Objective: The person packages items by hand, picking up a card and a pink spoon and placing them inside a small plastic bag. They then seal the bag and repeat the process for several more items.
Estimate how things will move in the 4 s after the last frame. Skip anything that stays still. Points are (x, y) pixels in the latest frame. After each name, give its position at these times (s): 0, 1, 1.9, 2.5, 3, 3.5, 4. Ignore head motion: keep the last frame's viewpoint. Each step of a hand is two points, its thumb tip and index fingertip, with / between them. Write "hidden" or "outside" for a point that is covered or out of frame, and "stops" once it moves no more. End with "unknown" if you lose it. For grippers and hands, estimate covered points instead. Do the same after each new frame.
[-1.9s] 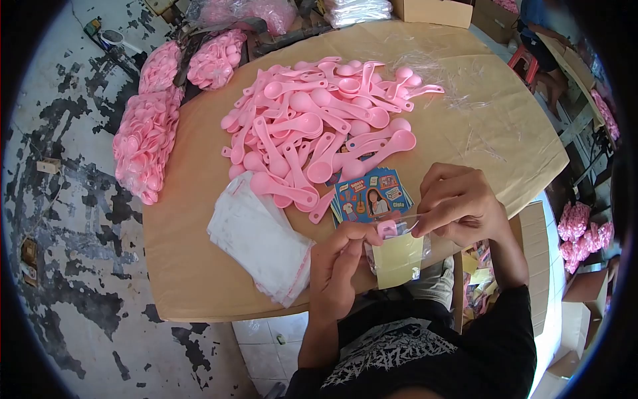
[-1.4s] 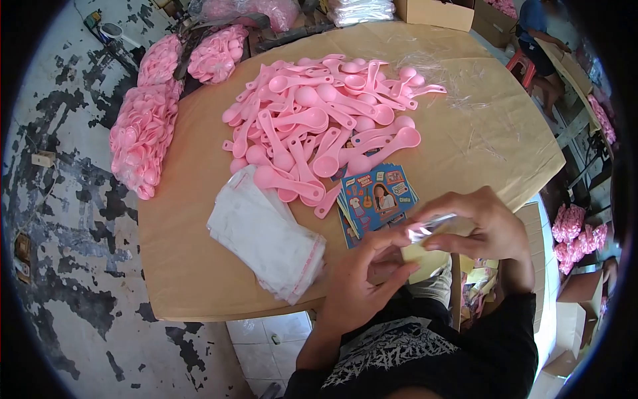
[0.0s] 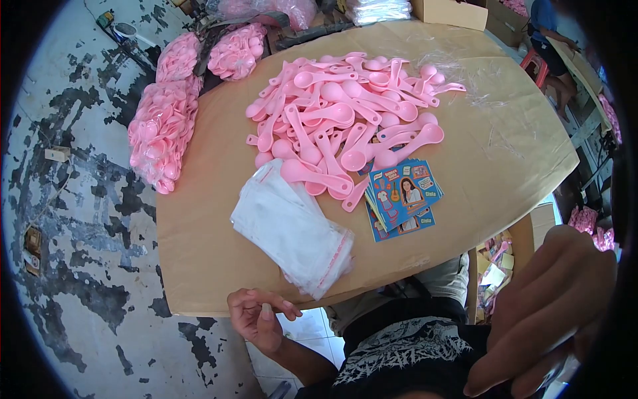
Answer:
clear plastic bag: (292, 229) (292, 229) (292, 229) (289, 219) (292, 219) (300, 251) (318, 217)
left hand: (263, 306)/(248, 289) (265, 304)/(250, 287) (305, 274)/(298, 256) (292, 268)/(289, 263) (308, 271)/(304, 249) (344, 250)/(345, 210) (331, 219)/(328, 194)
right hand: (523, 389)/outside (530, 392)/outside (324, 236)/(327, 209) (316, 199)/(325, 195) (332, 192)/(338, 193) (417, 245)/(405, 236) (415, 164)/(409, 148)

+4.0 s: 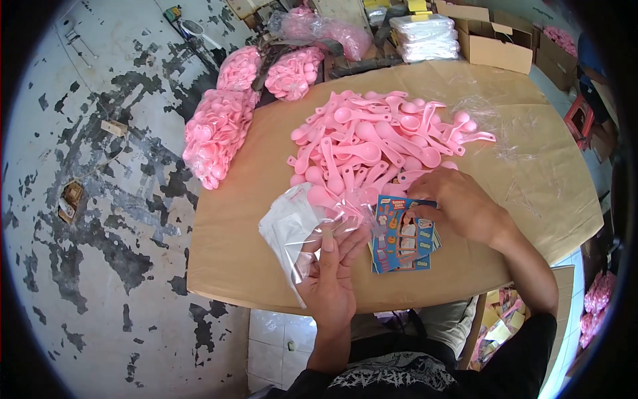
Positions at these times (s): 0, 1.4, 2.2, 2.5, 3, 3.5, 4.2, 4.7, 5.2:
clear plastic bag: (324, 239) (352, 240) (377, 282) (354, 281) (350, 263) (345, 268) (438, 215) (417, 267) (418, 278)
blue picture card with yellow back: (405, 221) (348, 238) (340, 283) (321, 277) (309, 270) (309, 275) (390, 222) (414, 306) (417, 299)
pink plastic spoon: (423, 191) (423, 191) (423, 191) (423, 194) (443, 169) (439, 260) (423, 236) (403, 279) (405, 276)
left hand: (324, 242)/(329, 222) (375, 249)/(362, 216) (393, 291)/(368, 254) (368, 291)/(336, 253) (349, 271)/(324, 225) (351, 278)/(328, 231) (418, 309)/(350, 227) (418, 304)/(428, 276) (395, 252)/(402, 232)
right hand: (418, 210)/(416, 195) (390, 243)/(375, 232) (386, 269)/(375, 257) (430, 198)/(425, 188) (452, 185)/(453, 177) (449, 269)/(456, 250) (456, 225)/(470, 219) (422, 232)/(410, 208) (422, 245)/(416, 233)

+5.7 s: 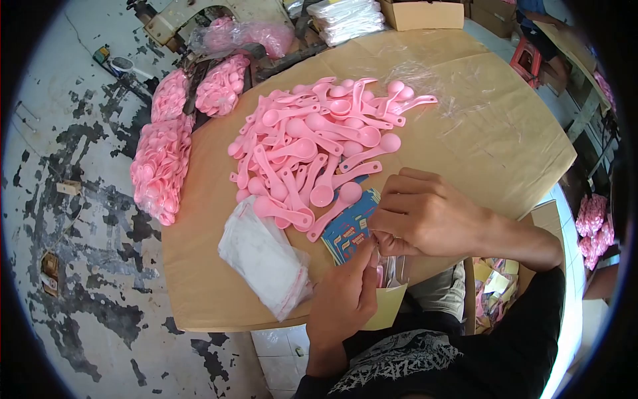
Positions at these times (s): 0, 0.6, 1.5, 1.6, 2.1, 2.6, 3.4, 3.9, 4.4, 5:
clear plastic bag: (387, 274) (376, 276) (376, 265) (379, 270) (382, 273) (402, 277) hidden hidden hidden hidden
blue picture card with yellow back: (384, 306) (378, 301) (378, 279) (381, 282) (385, 286) (400, 294) hidden hidden hidden hidden
pink plastic spoon: (380, 276) (357, 283) (345, 252) (348, 254) (357, 257) (371, 259) hidden hidden hidden hidden
clear plastic bag: hidden hidden (260, 261) (260, 261) (260, 261) (260, 261) (246, 264) (247, 266) (264, 284) (260, 276)
blue picture card with yellow back: hidden (354, 223) (354, 223) (354, 223) (354, 223) (354, 223) hidden hidden (358, 226) (350, 202)
left hand: (372, 266)/(372, 235) (342, 258)/(358, 243) (347, 250)/(354, 230) (351, 252)/(358, 232) (352, 262)/(359, 259) (382, 290)/(368, 270) (268, 299)/(263, 288) (284, 329)/(270, 293) (288, 265)/(288, 239) (291, 260)/(288, 236)
right hand: (386, 239)/(393, 226) (493, 105)/(488, 82) (385, 242)/(370, 232) (391, 242)/(374, 233) (407, 246)/(401, 256) (418, 261)/(402, 241) (274, 261)/(288, 254) (290, 254)/(302, 254) (380, 244)/(370, 224) (372, 203)/(369, 194)

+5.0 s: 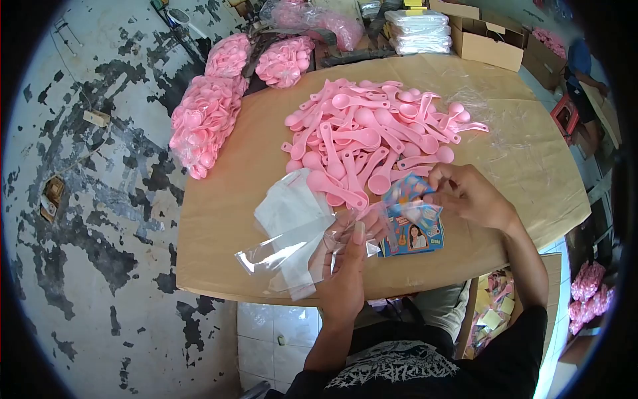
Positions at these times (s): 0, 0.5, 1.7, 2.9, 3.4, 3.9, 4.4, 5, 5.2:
clear plastic bag: (314, 244) (308, 255) (343, 271) (326, 259) (344, 251) (344, 261) (336, 268) (404, 241) (463, 201)
blue picture card with yellow back: (411, 195) (402, 230) (321, 279) (298, 270) (318, 258) (313, 270) (302, 279) (379, 239) (445, 206)
pink plastic spoon: (383, 174) (383, 174) (383, 174) (372, 246) (424, 238) (412, 234) (434, 242) (436, 245) (462, 220)
left hand: (357, 231)/(355, 210) (362, 230)/(357, 206) (382, 287)/(340, 250) (323, 283)/(286, 238) (357, 267)/(326, 222) (371, 271)/(329, 228) (364, 279)/(319, 240) (384, 282)/(375, 215) (428, 285)/(363, 211)
right hand: (431, 200)/(430, 191) (419, 227)/(407, 215) (432, 236)/(404, 236) (394, 248)/(383, 226) (439, 246)/(439, 231) (436, 232)/(429, 222) (456, 227)/(449, 220) (456, 241)/(459, 203) (488, 198)/(487, 173)

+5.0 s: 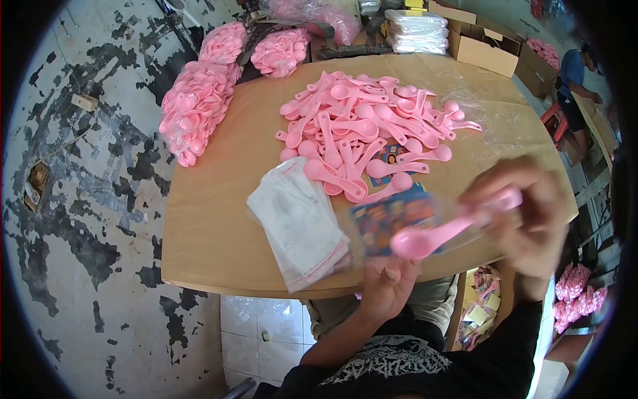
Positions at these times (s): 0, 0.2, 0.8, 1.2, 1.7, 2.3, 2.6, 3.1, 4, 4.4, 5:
clear plastic bag: (424, 221) (475, 186) (440, 224) (436, 240) (436, 253) (447, 253) (444, 249) (439, 255) (438, 232) (440, 226) (436, 249)
blue picture card with yellow back: (394, 221) (457, 191) (443, 252) (438, 261) (433, 274) (447, 275) (444, 276) (439, 279) (439, 256) (440, 251) (436, 258)
pink plastic spoon: (449, 228) (476, 202) (443, 232) (439, 236) (438, 251) (451, 252) (445, 253) (441, 256) (439, 228) (439, 221) (439, 227)
left hand: (393, 268)/(378, 203) (433, 272)/(366, 199) (454, 261)/(462, 239) (413, 226)/(419, 214) (419, 245)/(420, 221) (427, 246)/(429, 222) (425, 249)/(426, 226) (414, 240)/(425, 218) (411, 227)/(416, 211) (421, 225)/(426, 209) (419, 239)/(417, 238)
right hand: (470, 223)/(474, 185) (496, 184)/(496, 160) (451, 209)/(447, 167) (442, 208)/(439, 187) (443, 227)/(444, 215) (459, 227)/(461, 211) (449, 226)/(447, 212) (532, 197)/(525, 186) (449, 237)/(441, 221) (448, 222)/(441, 211) (467, 231)/(459, 234)

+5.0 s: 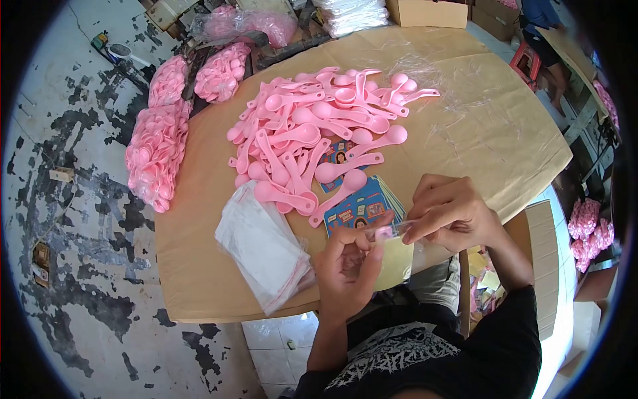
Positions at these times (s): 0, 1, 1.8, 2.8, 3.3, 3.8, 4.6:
clear plastic bag: (263, 247) (263, 247) (282, 274) (289, 229) (285, 223) (308, 217) (275, 254)
blue picture card with yellow back: (357, 208) hidden (350, 228) (349, 224) (350, 203) (352, 200) (352, 214)
left hand: (372, 245)/(368, 246) (285, 295)/(274, 278) (269, 274)/(272, 243) (290, 231)/(287, 201) (282, 235)/(280, 207) (318, 231)/(309, 191) (284, 240)/(288, 207)
right hand: (427, 227)/(414, 234) (295, 253)/(308, 234) (352, 232)/(345, 212) (364, 224)/(352, 215) (366, 201)/(356, 195) (368, 211)/(347, 197) (369, 221)/(353, 211)

